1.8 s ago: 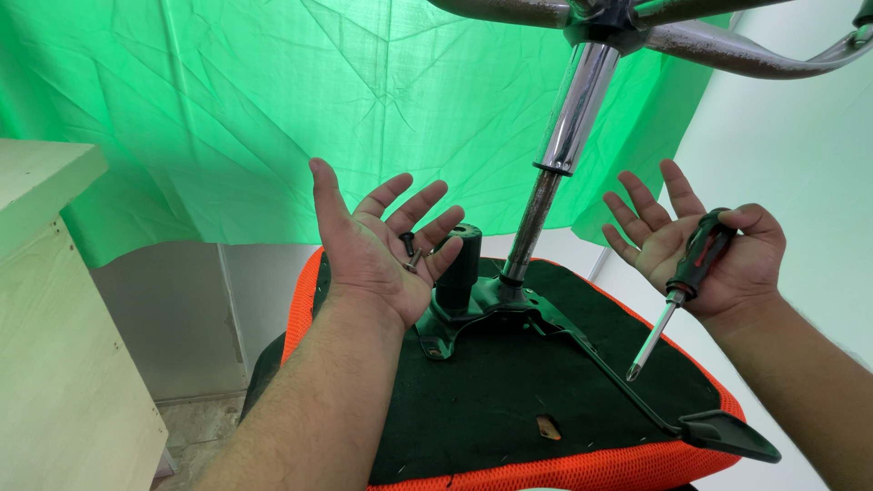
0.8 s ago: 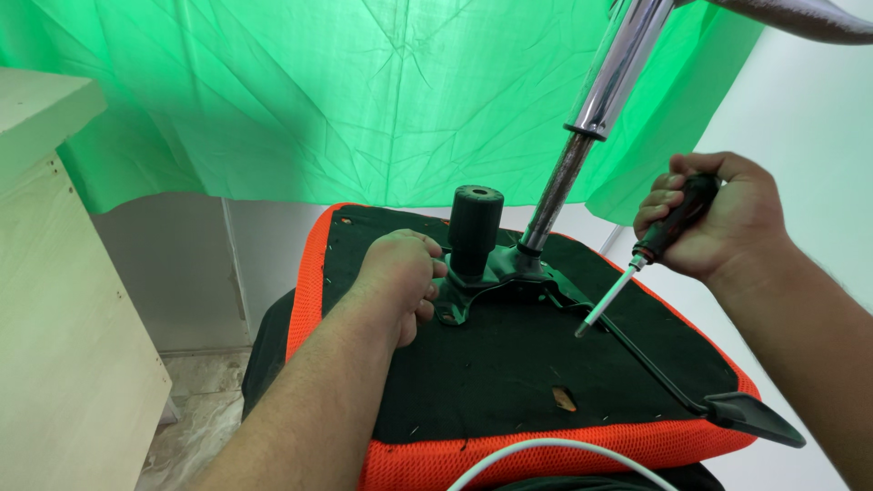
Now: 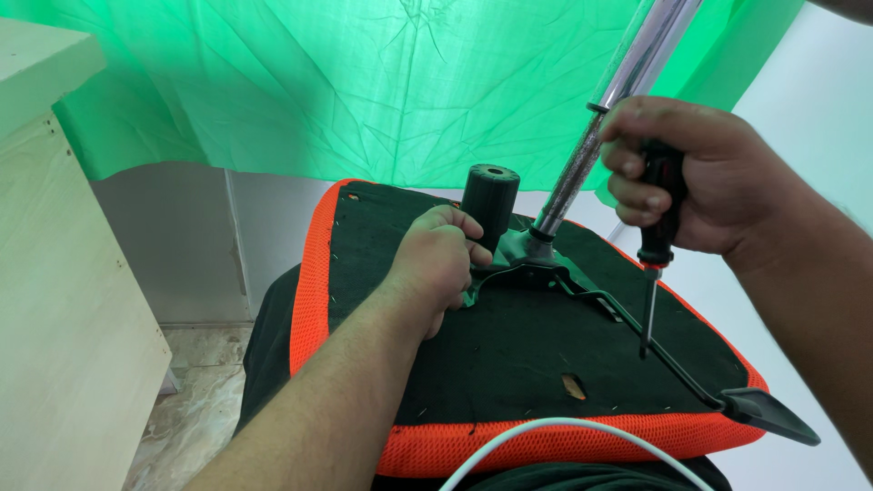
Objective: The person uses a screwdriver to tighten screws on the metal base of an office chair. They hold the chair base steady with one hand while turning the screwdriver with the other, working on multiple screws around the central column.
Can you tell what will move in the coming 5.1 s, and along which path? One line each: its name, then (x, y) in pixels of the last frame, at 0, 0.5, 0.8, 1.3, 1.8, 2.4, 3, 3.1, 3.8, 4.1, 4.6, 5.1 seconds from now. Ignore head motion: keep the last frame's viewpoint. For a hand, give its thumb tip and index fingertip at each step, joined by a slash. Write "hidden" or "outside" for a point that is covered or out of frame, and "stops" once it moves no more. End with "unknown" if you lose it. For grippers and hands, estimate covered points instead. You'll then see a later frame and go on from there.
black and red screwdriver: (656, 245) (586, 295) (571, 305) (570, 306) (567, 219) (556, 222) (554, 223) (552, 223) (547, 223) (543, 225) (526, 225) (516, 211)
left hand: (458, 243)/(478, 231) (478, 253)/(471, 186) (474, 272)/(476, 179) (478, 292)/(463, 278) (444, 289)/(439, 274) (456, 298)/(458, 290) (455, 298)/(455, 288) (455, 299)/(452, 288) (456, 301)/(459, 297) (458, 306)/(465, 292) (465, 304)/(460, 294) (460, 300)/(455, 295)
right hand: (637, 116)/(616, 138) (497, 225)/(473, 225) (480, 251)/(464, 250) (480, 266)/(479, 259) (610, 124)/(604, 112) (612, 129)/(614, 119) (608, 131)/(611, 117) (605, 133)/(607, 115) (600, 131)/(602, 114) (590, 126)/(595, 114) (568, 128)/(564, 113) (545, 185)/(529, 121)

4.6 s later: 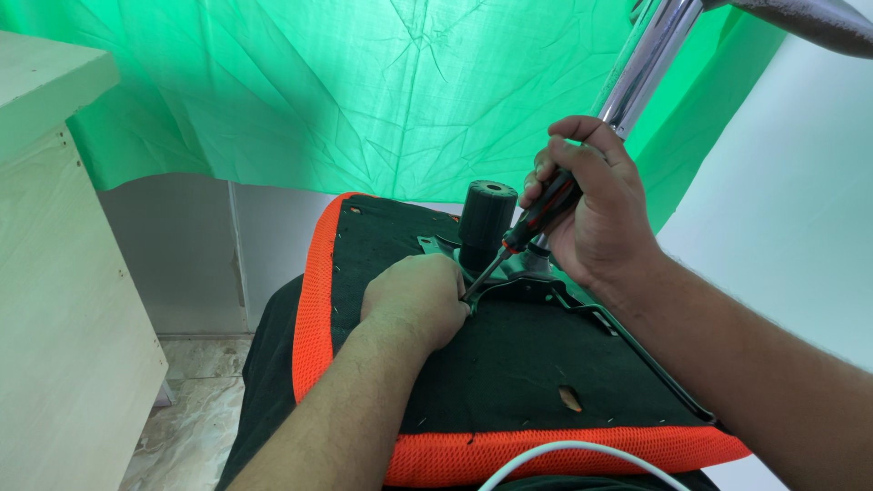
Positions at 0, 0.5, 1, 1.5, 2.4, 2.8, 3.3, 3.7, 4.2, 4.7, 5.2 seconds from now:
black and red screwdriver: (520, 236) (510, 223) (520, 225) (529, 232) (524, 242) (517, 234) (517, 235) (503, 225) (505, 228) stops
left hand: (461, 314)/(456, 304) (456, 309)/(452, 305) (456, 313)/(449, 312) (457, 311)/(442, 308) (451, 318)/(440, 315) (449, 316)/(443, 311) (448, 320)/(437, 313) (447, 320)/(437, 315) (448, 319)/(436, 316) stops
right hand: (559, 145)/(554, 131) (538, 198)/(522, 137) (560, 184)/(538, 147) (569, 178)/(566, 170) (570, 190)/(554, 193) (549, 193)/(547, 173) (539, 211)/(550, 168) (532, 206)/(525, 151) (526, 223)/(507, 175) (533, 224)/(523, 175) (521, 223)/(519, 177)

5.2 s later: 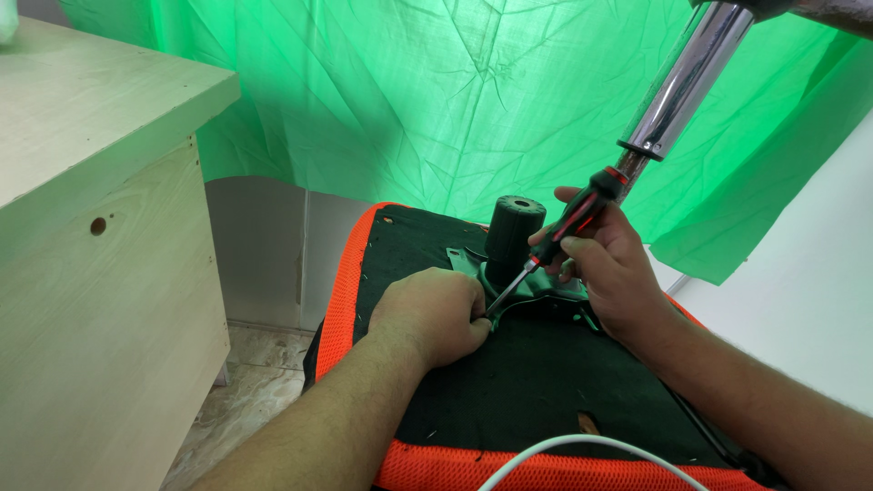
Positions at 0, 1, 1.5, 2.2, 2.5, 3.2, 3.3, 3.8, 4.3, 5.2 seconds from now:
right hand: (563, 241)/(564, 198) (566, 241)/(565, 193) (566, 241)/(566, 195) (562, 235)/(564, 205) (551, 242)/(565, 209) (567, 242)/(567, 197) (568, 246)/(568, 196) (554, 240)/(564, 211) (549, 247)/(563, 207) (547, 253)/(566, 211)

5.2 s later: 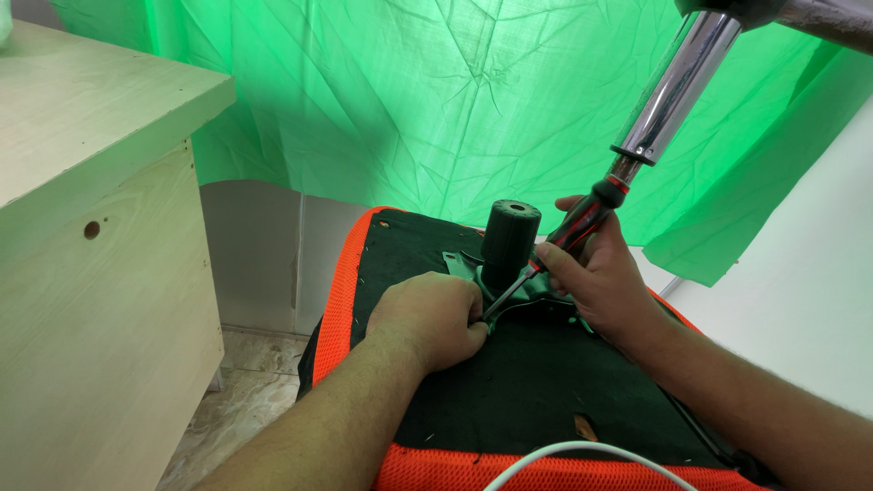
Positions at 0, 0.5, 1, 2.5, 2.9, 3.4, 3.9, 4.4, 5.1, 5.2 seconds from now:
right hand: (544, 253)/(563, 211) (539, 251)/(554, 223) (547, 243)/(552, 218) (563, 256)/(555, 214) (553, 253)/(545, 231) (548, 244)/(537, 242) (550, 244)/(560, 223) (549, 239)/(560, 226) (564, 251)/(565, 212) (559, 251)/(567, 214)

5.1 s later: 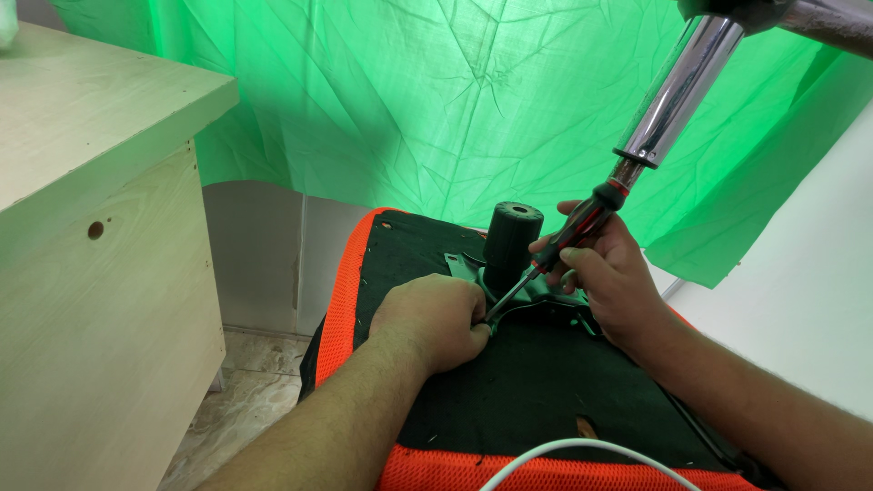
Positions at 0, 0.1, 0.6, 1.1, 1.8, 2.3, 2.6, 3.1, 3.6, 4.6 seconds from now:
right hand: (565, 251)/(565, 212) (560, 251)/(567, 213) (568, 254)/(569, 212) (569, 255)/(570, 211) (555, 237)/(562, 235) (556, 234)/(560, 226) (563, 253)/(562, 215) (569, 250)/(561, 212) (567, 254)/(562, 210) (561, 250)/(561, 212)

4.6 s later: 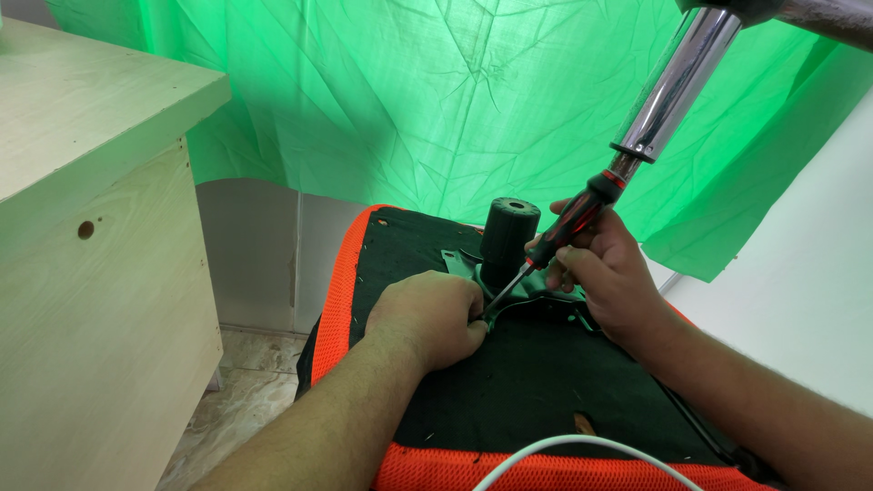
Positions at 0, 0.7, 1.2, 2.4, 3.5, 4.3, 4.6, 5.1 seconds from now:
right hand: (559, 249)/(559, 210) (545, 246)/(552, 220) (533, 229)/(540, 216) (547, 227)/(552, 212) (552, 230)/(548, 229) (546, 249)/(541, 211) (546, 239)/(545, 224) (546, 244)/(539, 227)

